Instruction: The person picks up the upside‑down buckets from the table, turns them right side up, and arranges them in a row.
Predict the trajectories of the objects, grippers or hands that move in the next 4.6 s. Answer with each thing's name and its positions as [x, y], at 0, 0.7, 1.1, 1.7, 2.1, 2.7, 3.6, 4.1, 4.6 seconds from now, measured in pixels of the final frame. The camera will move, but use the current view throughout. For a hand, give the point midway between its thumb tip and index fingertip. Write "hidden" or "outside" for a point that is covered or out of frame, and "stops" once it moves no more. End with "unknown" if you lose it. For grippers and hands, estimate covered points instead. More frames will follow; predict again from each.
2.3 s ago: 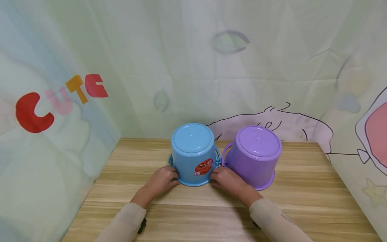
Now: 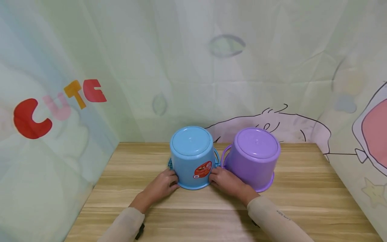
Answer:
blue plastic bucket: [192, 157] [192, 157] [191, 155] [195, 154] [195, 153] [196, 151] [197, 150] [198, 153] [198, 155]
left hand: [172, 184] [171, 185] [169, 184] [169, 179] [168, 178] [167, 175] [166, 164] [168, 158] [169, 151]
right hand: [203, 181] [204, 180] [206, 179] [210, 177] [210, 176] [212, 172] [212, 160] [214, 156] [214, 150]

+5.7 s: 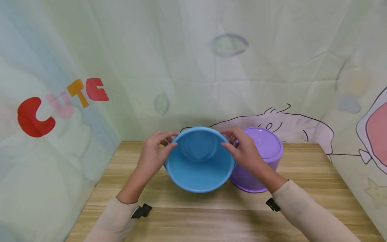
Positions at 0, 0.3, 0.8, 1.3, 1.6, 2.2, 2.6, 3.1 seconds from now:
right hand: [214, 138] [213, 136] [211, 133] [210, 133] [209, 133] stops

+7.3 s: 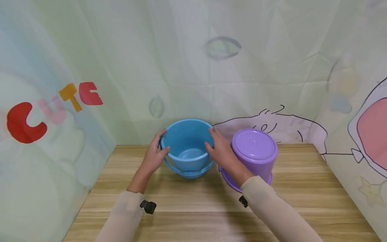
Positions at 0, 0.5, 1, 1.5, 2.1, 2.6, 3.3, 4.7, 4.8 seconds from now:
left hand: [161, 138] [162, 136] [164, 134] [174, 140] [190, 150] [207, 165] [216, 178] [224, 188] [224, 188]
right hand: [200, 135] [199, 134] [208, 132] [228, 137] [253, 148] [266, 160] [267, 175] [259, 188] [258, 188]

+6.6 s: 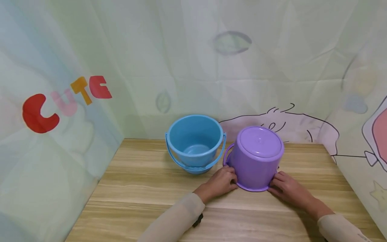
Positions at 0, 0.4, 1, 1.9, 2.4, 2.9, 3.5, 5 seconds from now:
purple plastic bucket: [256, 159] [256, 159] [257, 157] [256, 154] [257, 153] [258, 151] [259, 147] [261, 155]
left hand: [229, 185] [229, 184] [229, 184] [224, 176] [227, 173] [227, 170] [231, 165] [235, 155]
right hand: [260, 187] [260, 187] [263, 187] [269, 181] [271, 179] [272, 178] [275, 176] [283, 159]

